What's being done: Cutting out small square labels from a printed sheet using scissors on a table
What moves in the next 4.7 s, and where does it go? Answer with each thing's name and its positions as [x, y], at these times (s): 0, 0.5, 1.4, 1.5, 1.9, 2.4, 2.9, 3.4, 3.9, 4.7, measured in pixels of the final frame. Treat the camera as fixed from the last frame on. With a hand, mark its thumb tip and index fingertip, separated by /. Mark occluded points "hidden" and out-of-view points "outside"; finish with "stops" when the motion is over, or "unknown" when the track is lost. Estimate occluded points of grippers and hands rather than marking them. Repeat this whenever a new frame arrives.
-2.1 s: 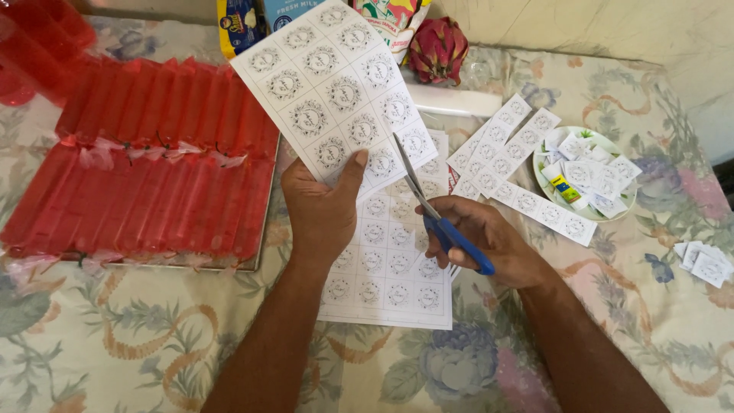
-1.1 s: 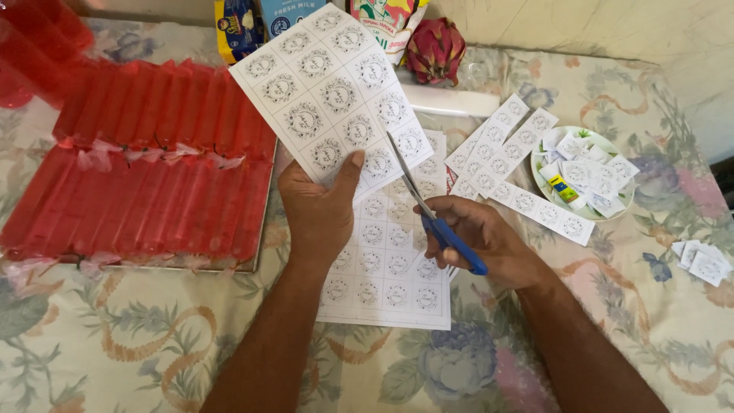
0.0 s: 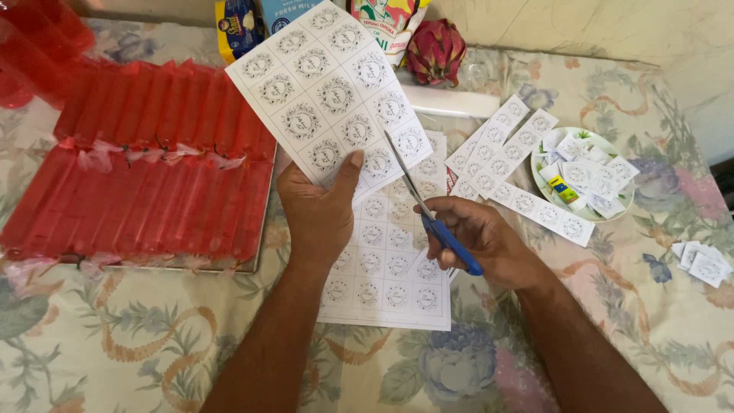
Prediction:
printed label sheet: [329, 102] [329, 102] [344, 101] [342, 102] [342, 101] [343, 102] [343, 102] [344, 103] [362, 116] [361, 113]
left hand: [360, 148]/[347, 128] [359, 145]/[346, 126] [373, 158]/[364, 138] [372, 159]/[363, 137] [373, 158]/[364, 137] [372, 158]/[363, 138] [372, 159]/[363, 137] [373, 157]/[367, 140] [386, 165]/[380, 151] [384, 165]/[379, 153]

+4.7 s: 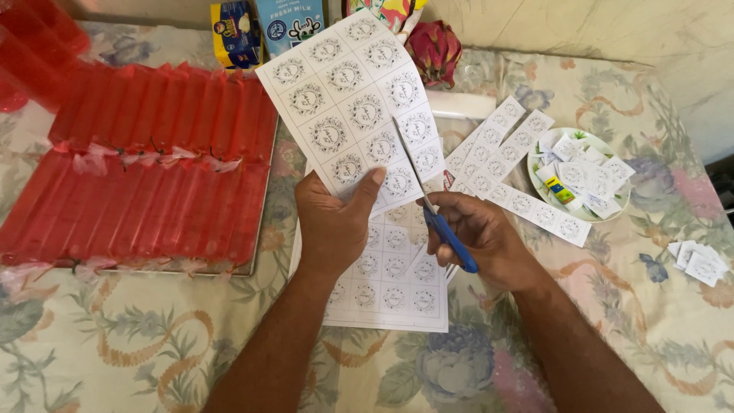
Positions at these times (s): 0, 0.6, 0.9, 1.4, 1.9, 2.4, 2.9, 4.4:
blue-handled scissors: [431, 209] [424, 215] [422, 217] [419, 220] [422, 223] [412, 223] [413, 223] [418, 220]
printed label sheet: [357, 116] [361, 151] [352, 135] [336, 125] [341, 142] [344, 156] [336, 145] [336, 130]
left hand: [380, 167]/[375, 156] [355, 147]/[346, 144] [349, 143]/[333, 125] [332, 136]/[315, 124] [346, 150]/[327, 129] [335, 143]/[324, 130] [342, 140]/[327, 128] [349, 148]/[333, 137]
right hand: [437, 252]/[424, 202] [431, 259]/[419, 209] [428, 262]/[417, 211] [427, 264]/[412, 215] [427, 262]/[412, 208] [423, 259]/[404, 221] [423, 258]/[405, 221] [427, 258]/[409, 208]

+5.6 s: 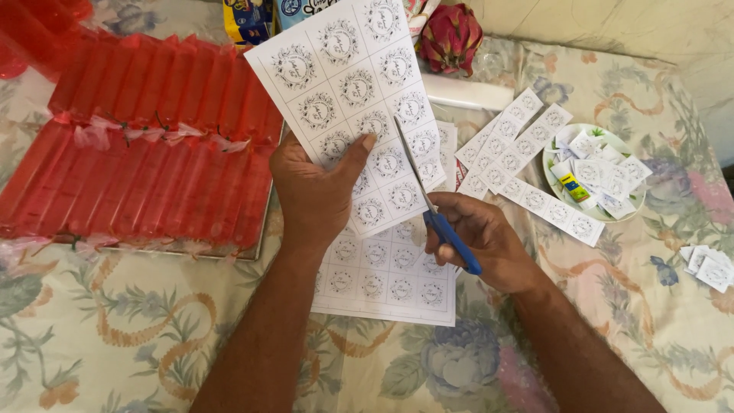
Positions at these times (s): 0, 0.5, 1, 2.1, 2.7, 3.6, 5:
blue-handled scissors: [432, 210] [431, 210] [430, 209] [443, 221] [443, 220] [446, 212] [454, 213]
printed label sheet: [354, 111] [353, 111] [353, 111] [363, 118] [362, 118] [378, 127] [388, 135]
left hand: [371, 132]/[353, 117] [370, 132]/[352, 116] [370, 131]/[352, 115] [382, 139]/[364, 121] [382, 139]/[364, 123] [393, 149]/[376, 135] [402, 154]/[384, 140]

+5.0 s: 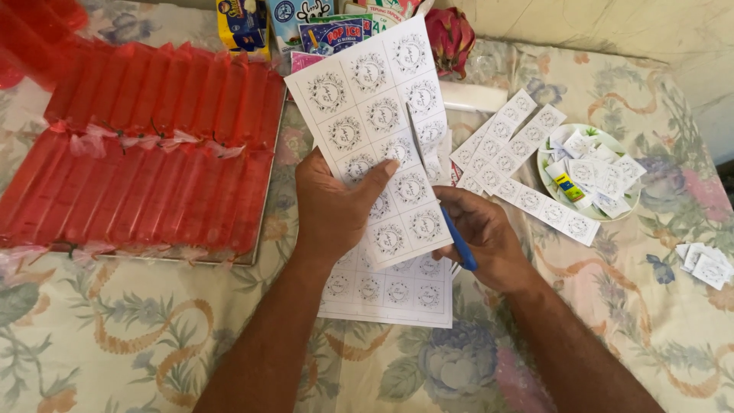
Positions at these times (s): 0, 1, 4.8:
blue-handled scissors: [446, 216] [446, 217] [470, 228]
printed label sheet: [378, 140] [378, 140] [409, 175]
left hand: [393, 158]/[375, 145] [395, 155]/[377, 148] [426, 180]/[408, 174]
right hand: [434, 249]/[423, 194] [433, 248]/[424, 194] [447, 232]/[438, 178]

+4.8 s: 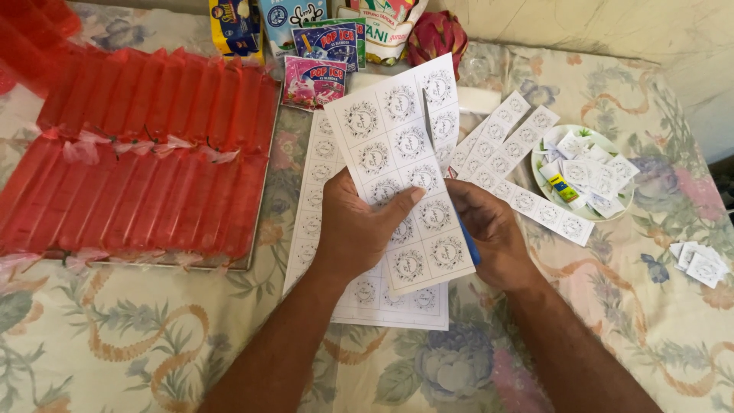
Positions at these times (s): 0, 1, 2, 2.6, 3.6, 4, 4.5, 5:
blue-handled scissors: [463, 229] [457, 211] [462, 209] [463, 213] [466, 213] [471, 167] [479, 168] [461, 178]
printed label sheet: [401, 178] [402, 182] [410, 187] [411, 188] [419, 200] [416, 190] [428, 193] [427, 210]
narrow label strip: [443, 112] [449, 115] [456, 119] [455, 119] [464, 102] [420, 113] stops
left hand: [418, 183]/[401, 177] [422, 187]/[407, 181] [427, 196]/[413, 188] [428, 198]/[415, 189] [434, 204]/[421, 195] [430, 203]/[419, 188] [441, 204]/[432, 198] [418, 202]/[415, 215]
right hand: [441, 234]/[431, 180] [444, 237]/[435, 179] [445, 231]/[437, 176] [444, 228]/[436, 177] [444, 226]/[440, 173] [466, 208]/[463, 163] [453, 209]/[468, 162] [437, 212]/[449, 182]

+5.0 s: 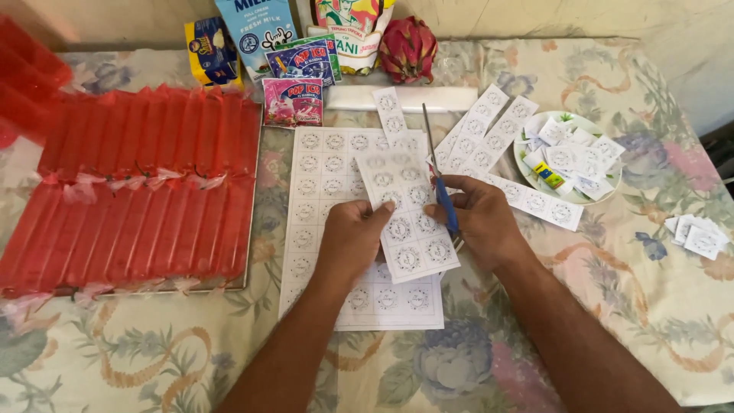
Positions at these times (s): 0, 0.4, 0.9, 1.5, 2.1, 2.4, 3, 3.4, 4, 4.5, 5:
blue-handled scissors: [438, 178] [433, 182] [447, 168] [411, 205] [395, 224] stops
printed label sheet: [407, 212] [408, 214] [400, 174] [280, 121] [236, 109] [245, 114] [271, 116] stops
left hand: [395, 207]/[396, 219] [395, 213]/[397, 224] [384, 196]/[387, 208] [280, 154]/[289, 160] [255, 159]/[263, 162] [253, 157]/[261, 157] [285, 159]/[294, 165] stops
right hand: [418, 214]/[428, 183] [415, 221]/[427, 193] [431, 200]/[442, 165] [423, 241]/[406, 207] [416, 252]/[392, 220] [414, 260]/[390, 229] stops

